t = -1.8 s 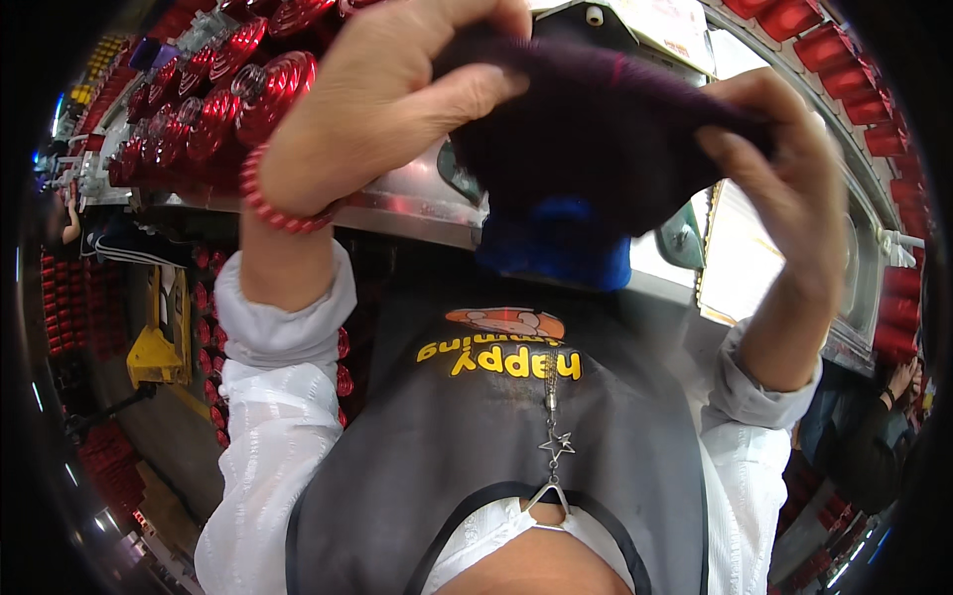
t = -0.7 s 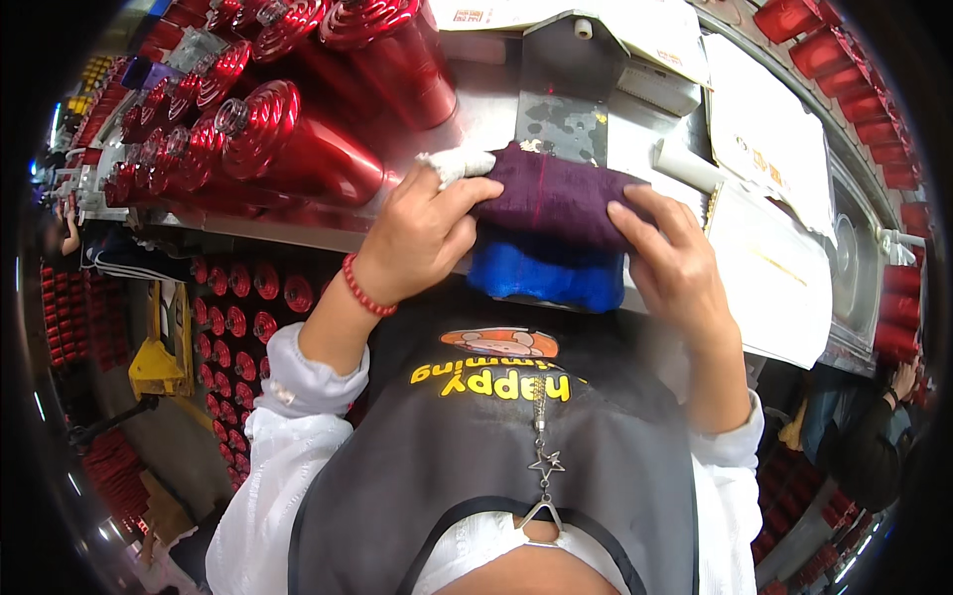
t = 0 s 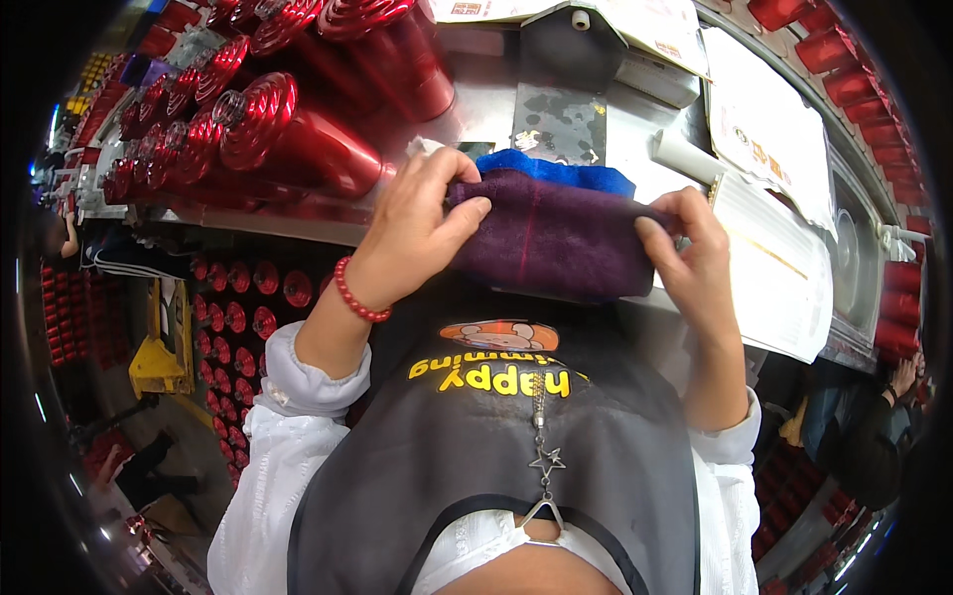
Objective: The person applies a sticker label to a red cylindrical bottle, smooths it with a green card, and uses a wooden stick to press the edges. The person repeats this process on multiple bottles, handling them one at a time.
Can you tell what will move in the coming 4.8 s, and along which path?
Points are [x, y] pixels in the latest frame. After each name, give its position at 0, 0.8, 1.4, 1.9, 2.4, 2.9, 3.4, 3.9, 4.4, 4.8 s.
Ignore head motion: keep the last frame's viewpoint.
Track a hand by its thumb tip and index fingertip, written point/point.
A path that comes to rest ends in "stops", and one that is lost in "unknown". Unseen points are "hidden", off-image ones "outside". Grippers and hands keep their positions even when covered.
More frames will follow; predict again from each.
purple cloth: [560, 238] [579, 231] [499, 215] stops
red cylindrical bottle: [310, 141] [310, 141] [315, 139] [332, 152] [580, 143] [570, 128] [579, 131] stops
thin gold sticker strip: hidden hidden hidden hidden hidden hidden hidden [718, 224] [701, 236] [680, 251]
left hand: [483, 205]/[471, 175] [532, 294]/[553, 236] [280, 90]/[245, 76] [216, 95]/[215, 36] [532, 4]/[577, 33] [528, 2]/[563, 16] [691, 262]/[694, 235] [686, 210]/[672, 201] [711, 233]/[703, 221] [589, 261]/[601, 221]
right hand: [643, 225]/[655, 212] [602, 287]/[593, 230] [696, 225]/[681, 188] [596, 249]/[613, 152] [568, 253]/[646, 145] [559, 230]/[635, 127] [748, 299]/[746, 260] [738, 271]/[732, 236] [728, 245]/[728, 219] [692, 263]/[702, 263]

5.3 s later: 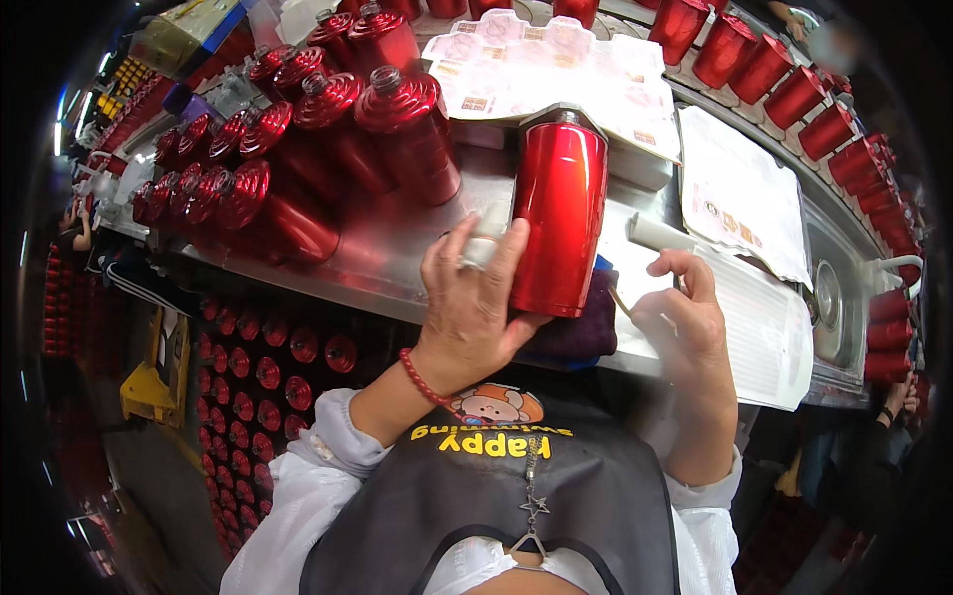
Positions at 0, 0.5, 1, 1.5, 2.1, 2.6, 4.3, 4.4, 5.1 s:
thin gold sticker strip: [621, 303] [563, 333] [547, 308] [543, 305] [551, 303] [549, 301] [589, 313] stops
left hand: [541, 310]/[512, 222] [552, 334]/[555, 302] [516, 304]/[507, 301] [510, 296]/[501, 296] [522, 293]/[501, 280] [509, 318]/[509, 304] [524, 324]/[543, 334] stops
right hand: [629, 320]/[639, 316] [581, 338]/[588, 326] [569, 316]/[579, 299] [567, 311]/[580, 306] [572, 300]/[594, 302] [573, 301]/[593, 302] [611, 322]/[632, 322] stops

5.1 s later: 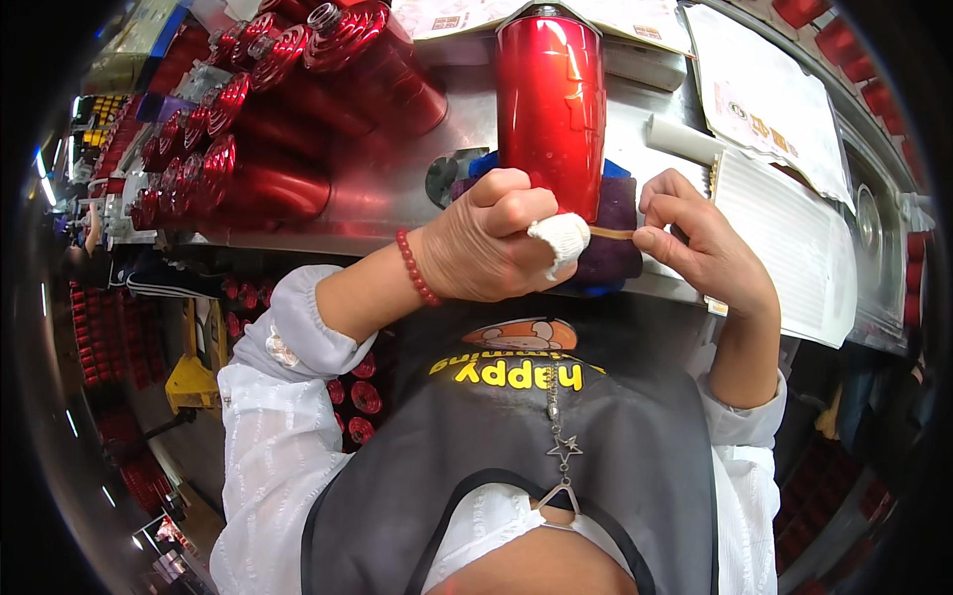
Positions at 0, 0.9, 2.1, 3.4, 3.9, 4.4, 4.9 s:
thin gold sticker strip: [610, 234] [589, 229] [580, 228] hidden [547, 224] [565, 228] [561, 229]
left hand: [539, 246]/[558, 257] [523, 247]/[543, 257] [519, 247]/[539, 255] [568, 259]/[586, 248] [526, 226]/[502, 143] [553, 222]/[504, 113] [549, 219]/[501, 110]
right hand: [631, 239]/[657, 241] [621, 234]/[640, 235] [613, 232]/[633, 234] [604, 228]/[617, 225] [630, 225]/[634, 209] [605, 268]/[575, 226] [603, 272]/[572, 230]

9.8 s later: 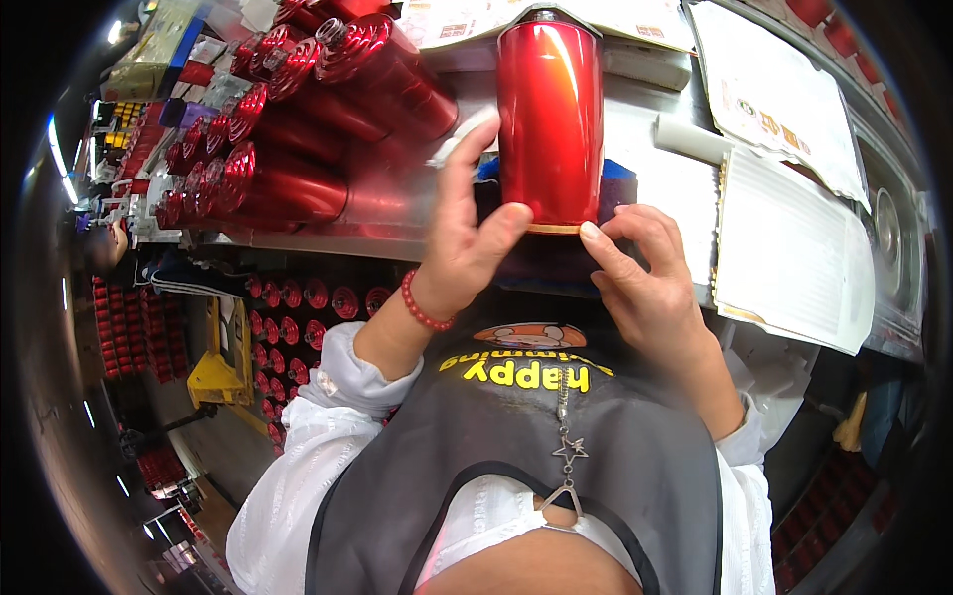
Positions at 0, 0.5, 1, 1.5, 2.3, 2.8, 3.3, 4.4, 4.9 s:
left hand: [528, 217]/[488, 127] [554, 269]/[587, 256] [534, 231]/[519, 147] [548, 228]/[516, 128] [542, 221]/[507, 129] [544, 220]/[509, 127] [560, 228]/[508, 124] [552, 223]/[499, 130] [518, 260]/[537, 248]
right hand: [606, 274]/[581, 227] [608, 270]/[591, 210] [621, 274]/[583, 231] [622, 275]/[584, 232] [616, 275]/[575, 233] [615, 277]/[575, 233] [611, 275]/[579, 230] [608, 275]/[578, 230] [652, 253]/[658, 203]

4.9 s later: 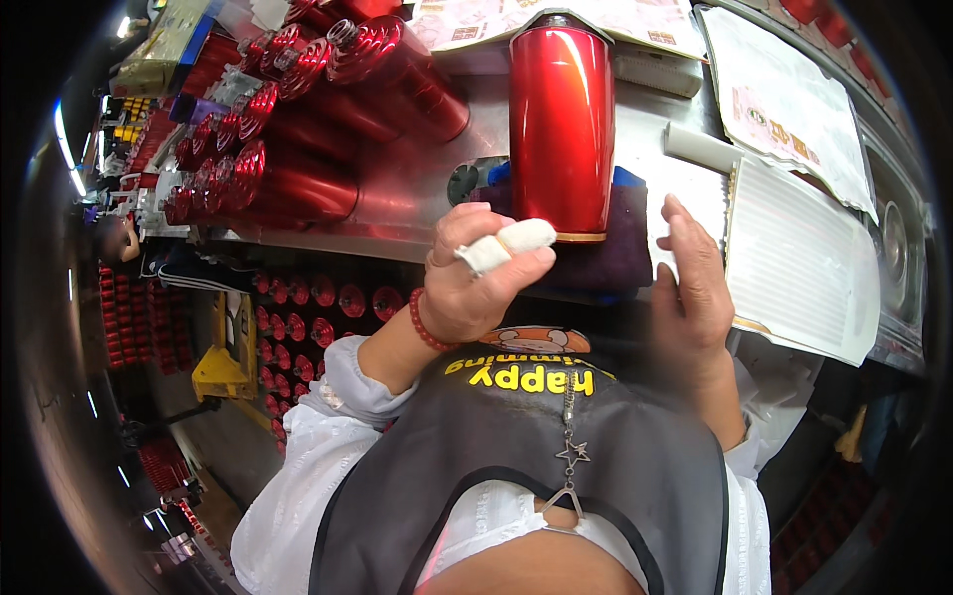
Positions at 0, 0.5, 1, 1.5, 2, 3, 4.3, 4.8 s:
thin gold sticker strip: [578, 238] [577, 234] [550, 233] [575, 235] [546, 238] [561, 237] [560, 266] [561, 264]
green card: hidden [671, 254] [574, 254] [592, 252] [585, 252] hidden hidden hidden
left hand: [526, 265]/[545, 254] [562, 236]/[593, 173] [553, 227]/[521, 138] [578, 226]/[567, 136] [540, 238]/[501, 148] [552, 237]/[503, 139] [551, 254]/[512, 156] [553, 256]/[522, 156]
right hand: [659, 260]/[666, 211] [646, 254]/[660, 233] [590, 274]/[575, 253] [600, 270]/[592, 258] [591, 271]/[585, 257] [651, 262]/[651, 207] outside outside

